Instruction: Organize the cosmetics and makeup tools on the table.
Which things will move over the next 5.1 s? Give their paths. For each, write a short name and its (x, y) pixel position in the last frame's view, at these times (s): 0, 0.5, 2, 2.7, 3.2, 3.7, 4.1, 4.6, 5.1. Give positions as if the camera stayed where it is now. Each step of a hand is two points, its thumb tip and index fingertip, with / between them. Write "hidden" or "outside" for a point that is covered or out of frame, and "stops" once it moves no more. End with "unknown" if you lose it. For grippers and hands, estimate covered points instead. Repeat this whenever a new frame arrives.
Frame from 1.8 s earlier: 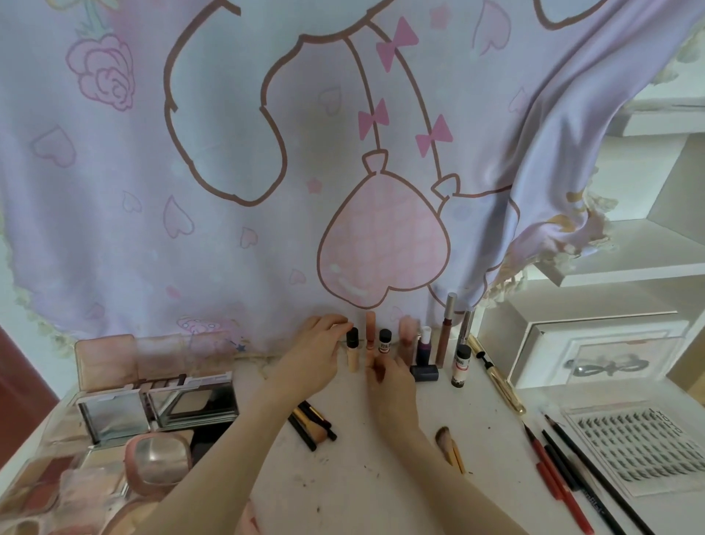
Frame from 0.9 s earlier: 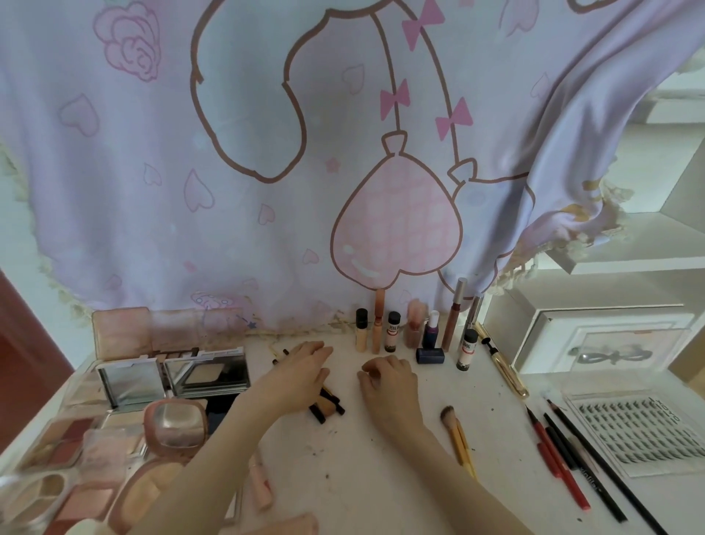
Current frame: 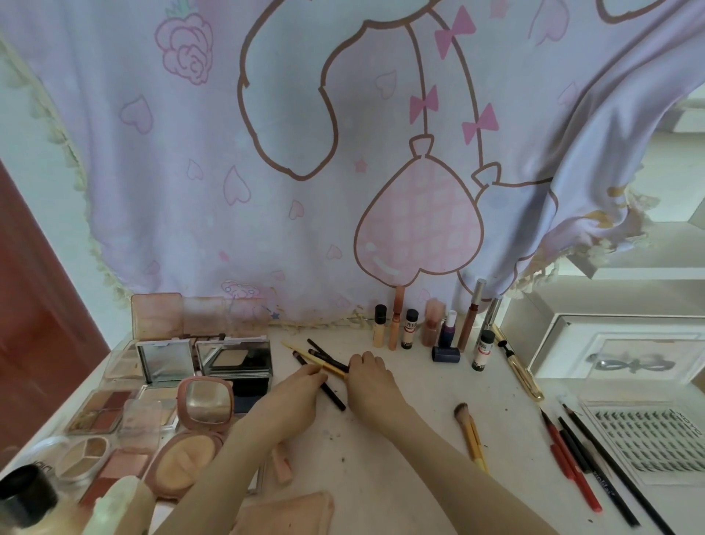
bunch of yellow and black makeup brushes: (326, 363) (343, 370) (415, 386) (400, 404) (413, 408) (377, 371) (331, 355) (294, 364) (294, 374)
yellow angled makeup brush: (473, 441) (473, 441) (476, 451) (448, 423) (426, 402) (386, 366) (340, 344) (306, 361) (322, 364)
black eyeliner pencil: (322, 384) (322, 384) (322, 384) (322, 384) (322, 384) (291, 391) (345, 404) hidden hidden
left hand: (316, 381)/(332, 361) (316, 360)/(331, 337) (424, 381)/(432, 375) (409, 404)/(415, 408) (404, 407)/(407, 432) (341, 404)/(320, 389) (339, 409)/(326, 398) (321, 424)/(303, 442) (274, 412)/(297, 377)
right hand: (355, 376)/(352, 361) (359, 373)/(359, 369) (463, 439)/(475, 435) (417, 387)/(418, 401) (402, 360)/(395, 382) (364, 338)/(357, 348) (322, 326)/(317, 329) (301, 354)/(292, 346) (306, 348)/(306, 333)

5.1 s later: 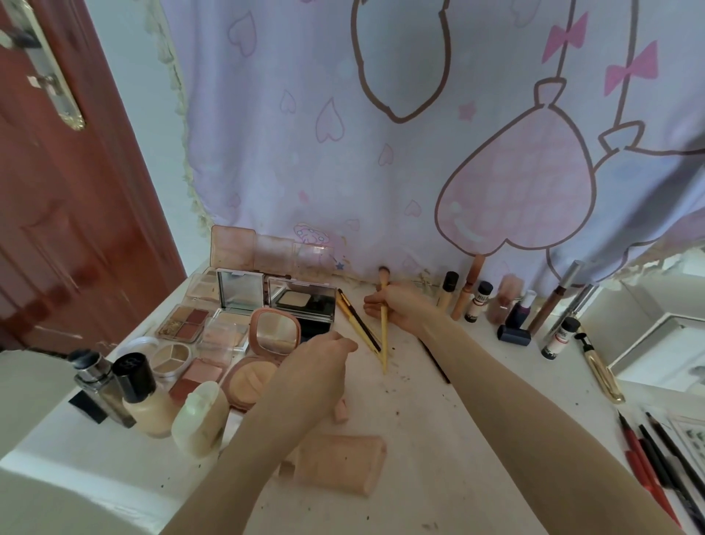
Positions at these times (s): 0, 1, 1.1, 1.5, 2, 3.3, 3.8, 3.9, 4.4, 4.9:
yellow angled makeup brush: (384, 320) (345, 346) stops
pink lipstick tube: (340, 411) (340, 411) (340, 411) (340, 411) (350, 390) (502, 388) (487, 397) (485, 398) (497, 398) (542, 356)
pink lipstick cap: hidden hidden hidden hidden hidden hidden hidden hidden (457, 388) (486, 328)
left hand: (337, 354)/(361, 327) (331, 359)/(351, 339) (335, 360)/(355, 342) (330, 346)/(347, 328) (330, 343)/(342, 324) (465, 379)/(459, 391) (473, 368)/(464, 381) (469, 372)/(462, 385) (467, 378)/(457, 381) (488, 321)/(476, 334)
right hand: (368, 302)/(371, 287) (354, 322)/(361, 303) (353, 324)/(355, 317) (337, 382)/(351, 386) (348, 396)/(367, 405) (475, 375)/(475, 377) (453, 388)/(447, 391) (454, 391)/(450, 394) (454, 397)/(451, 381) (526, 354)/(520, 349)

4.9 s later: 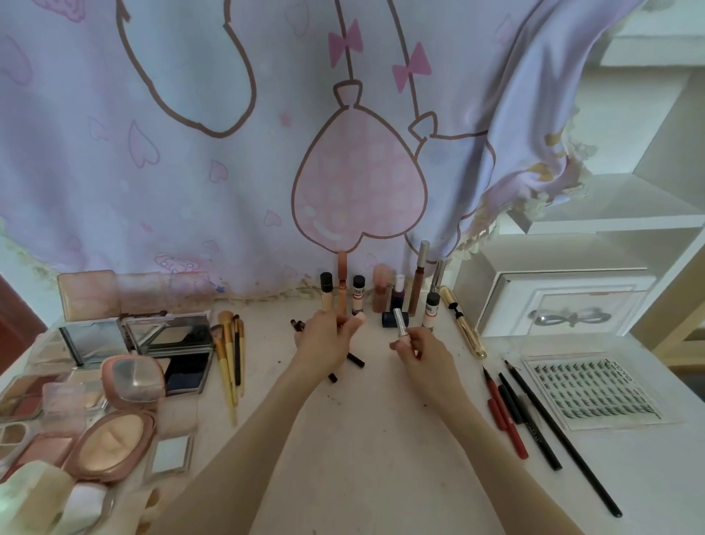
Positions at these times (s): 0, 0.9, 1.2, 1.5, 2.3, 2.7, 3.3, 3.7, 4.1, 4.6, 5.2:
black eyeliner pencil: (348, 355) (348, 355) (348, 355) (348, 355) (342, 366) (345, 367) (401, 346) (462, 395) (482, 414) (498, 424) (494, 445)
black eyeliner pencil: (303, 335) (303, 335) (303, 335) (303, 335) (330, 381) hidden hidden hidden (335, 402) (335, 402) (343, 390)
pink lipstick cap: (358, 320) (375, 329) stops
black eyeliner cap: hidden hidden hidden hidden hidden hidden hidden (335, 395) (406, 415) (483, 418) (483, 418)
left hand: (360, 313)/(356, 326) (370, 328)/(362, 318) (350, 350)/(341, 321) (349, 368)/(347, 339) (341, 415)/(347, 406) (330, 390)/(332, 379) (353, 373)/(359, 410) (334, 393)/(340, 404) (409, 400)/(400, 368) (467, 413)/(470, 389) (331, 393)/(331, 393)
right hand: (399, 335)/(398, 331) (397, 335)/(396, 331) (400, 335)/(402, 326) (406, 350)/(411, 336) (332, 371)/(351, 370) (341, 357)/(342, 364) (409, 326)/(397, 340) (460, 391)/(440, 380) (468, 405)/(461, 399) (489, 412)/(482, 406) (385, 389)/(384, 399)

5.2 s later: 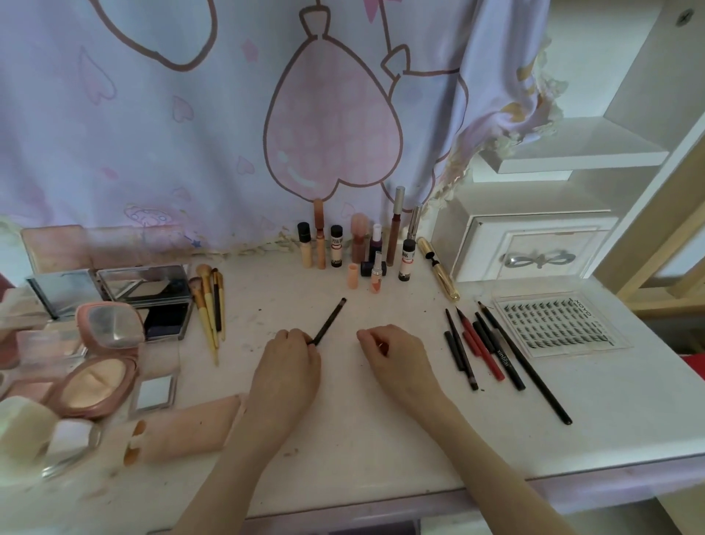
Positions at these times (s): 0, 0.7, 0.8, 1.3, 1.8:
black eyeliner pencil: (322, 332) (376, 331) (416, 315) (431, 354) (439, 352)
black eyeliner cap: hidden hidden (340, 353) (352, 346) (404, 341)
left hand: (310, 334)/(310, 336) (341, 355)/(344, 370) (336, 354)/(343, 376) (352, 349)/(345, 367) (407, 333)/(397, 356)
right hand: (361, 328)/(361, 340) (386, 310)/(376, 327) (419, 298)/(407, 312) (426, 358)/(419, 341) (420, 376)/(433, 353)

